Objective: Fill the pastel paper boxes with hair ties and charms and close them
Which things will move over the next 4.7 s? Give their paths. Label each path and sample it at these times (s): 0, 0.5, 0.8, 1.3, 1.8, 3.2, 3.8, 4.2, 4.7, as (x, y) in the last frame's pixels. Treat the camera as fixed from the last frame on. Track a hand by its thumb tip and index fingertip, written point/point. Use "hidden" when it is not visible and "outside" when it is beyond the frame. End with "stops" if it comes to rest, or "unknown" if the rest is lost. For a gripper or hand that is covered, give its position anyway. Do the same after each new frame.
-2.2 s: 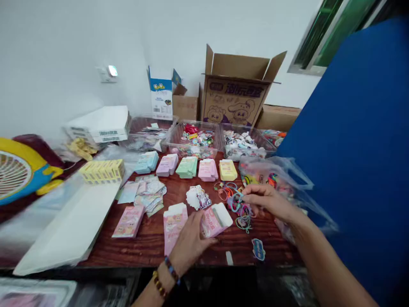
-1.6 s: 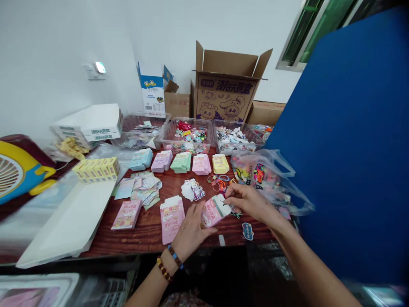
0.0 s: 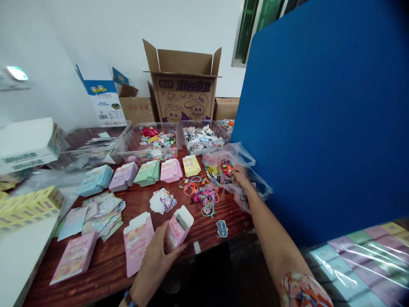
pink paper box: (179, 228) (185, 229) (186, 230) (170, 241) (178, 252) (170, 280) (168, 285) (169, 275) (175, 277)
yellow and orange charm: (230, 173) (217, 186) (191, 218) hidden hidden hidden hidden hidden hidden
left hand: (182, 241)/(171, 222) (187, 245)/(177, 222) (191, 248)/(180, 223) (175, 252)/(162, 236) (177, 255)/(168, 235) (166, 274)/(162, 253) (163, 277)/(158, 259) (166, 268)/(161, 243) (173, 270)/(172, 241)
right hand: (231, 172)/(230, 175) (217, 189)/(217, 190) (194, 223)/(194, 230) (170, 255)/(170, 232) (183, 249)/(187, 222) (174, 242)/(179, 250) (172, 254)/(168, 254) (174, 252)/(161, 250) (182, 251)/(175, 249)

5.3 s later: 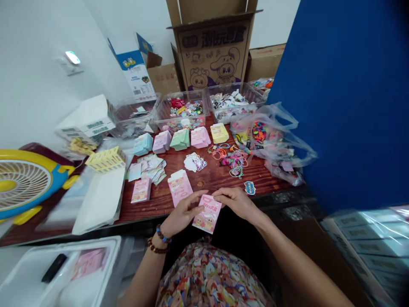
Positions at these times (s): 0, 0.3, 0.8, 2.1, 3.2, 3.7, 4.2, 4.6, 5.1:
pink paper box: (207, 213) (203, 210) (199, 210) hidden hidden hidden (144, 190) stops
pink paper box: (180, 187) (180, 187) (180, 187) hidden hidden hidden (201, 214) (205, 211) (197, 218)
left hand: (206, 207)/(209, 193) (201, 203)/(202, 189) (196, 204)/(198, 196) unknown
right hand: (215, 198)/(210, 200) (210, 196)/(204, 193) (204, 200)/(201, 197) unknown

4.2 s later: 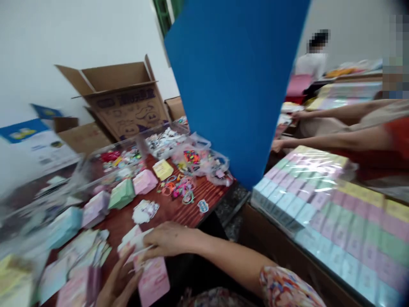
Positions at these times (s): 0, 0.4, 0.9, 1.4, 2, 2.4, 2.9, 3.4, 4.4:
pink paper box: (151, 275) (153, 267) (143, 284) (132, 293) (128, 294) (129, 290) (135, 300) (105, 283) (116, 287)
left hand: (138, 278)/(128, 250) (143, 267)/(135, 249) (138, 277)/(138, 256) (132, 282)/(132, 259) (127, 287)/(121, 269) (128, 282)/(124, 255) (124, 287)/(129, 265) (127, 284)/(105, 273) (135, 296)/(110, 282)
right hand: (136, 265)/(151, 253) (150, 253)/(152, 240) (144, 251)/(145, 249) (134, 254)/(141, 253) (133, 258)/(129, 261) (138, 260)/(126, 258) (138, 262)/(138, 261) (133, 240)/(135, 242) (107, 239)/(108, 240)

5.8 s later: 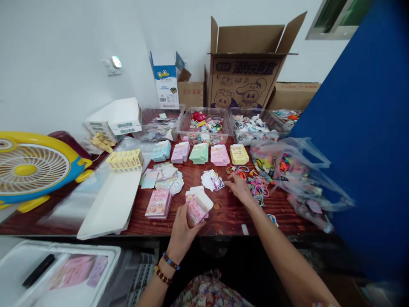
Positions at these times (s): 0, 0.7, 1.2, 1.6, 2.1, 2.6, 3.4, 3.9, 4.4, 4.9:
pink paper box: (197, 209) (202, 206) (211, 212) (213, 211) (209, 210) (209, 209) (216, 210) (216, 207) (218, 208) (222, 208)
purple and white cartoon sticker: (217, 182) (224, 201) (221, 210) hidden hidden hidden hidden hidden hidden hidden
left hand: (202, 220)/(191, 203) (203, 220)/(196, 198) (211, 229)/(209, 200) (214, 223)/(208, 199) (210, 224)/(203, 204) (210, 222)/(202, 201) (219, 225)/(212, 200) (217, 221)/(208, 200) (219, 223)/(212, 202) (221, 223)/(215, 202)
right hand: (226, 182)/(227, 182) (229, 194)/(233, 197) (219, 201)/(222, 205) (227, 196)/(223, 195) (254, 179)/(252, 179) (248, 178)/(247, 176) (218, 205)/(218, 201) (260, 188)/(257, 191) (263, 184)/(262, 186) (259, 177)/(258, 175)

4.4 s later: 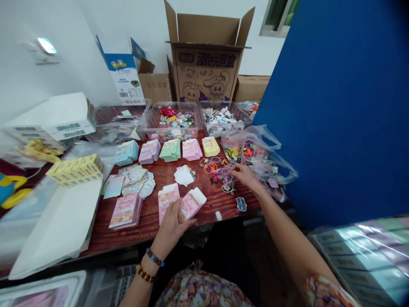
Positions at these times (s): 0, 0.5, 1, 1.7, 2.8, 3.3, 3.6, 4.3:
pink paper box: (191, 204) (194, 203) (232, 207) (228, 207) (217, 204) (201, 184) (206, 183) (206, 181)
light green hair tie with charm: hidden (221, 171) (216, 177) (214, 181) (216, 186) (215, 188) (219, 188) (221, 191)
left hand: (192, 218)/(184, 199) (195, 218)/(187, 198) (232, 229)/(225, 196) (229, 230)/(224, 195) (218, 225)/(216, 194) (199, 190)/(203, 176) (203, 188)/(207, 176) (200, 185)/(207, 175)
right hand: (230, 173)/(230, 175) (224, 167)/(224, 166) (220, 172)/(219, 169) (217, 176)/(215, 173) (221, 184)/(220, 181) (217, 190)/(219, 189) (216, 191)/(217, 190) (225, 189)/(224, 189)

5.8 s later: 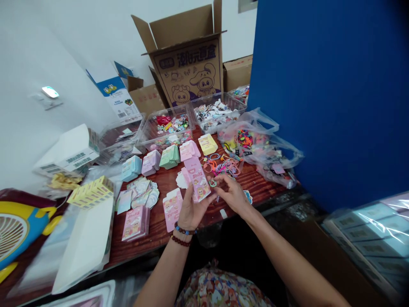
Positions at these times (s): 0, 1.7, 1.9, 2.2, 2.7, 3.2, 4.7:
pink paper box: (197, 179) (220, 189) (217, 190) (215, 189) (215, 189) (215, 190) (217, 194)
left hand: (193, 182)/(201, 174) (223, 206)/(211, 185) (224, 206)/(211, 185) (223, 206)/(209, 185) (220, 204)/(206, 185) (222, 204)/(208, 185) (219, 205)/(206, 190)
right hand: (214, 188)/(213, 183) (223, 182)/(220, 184) (224, 185)/(218, 187) (221, 186)/(218, 191) (224, 184)/(217, 181) (220, 189)/(213, 186) (247, 142)/(250, 143)

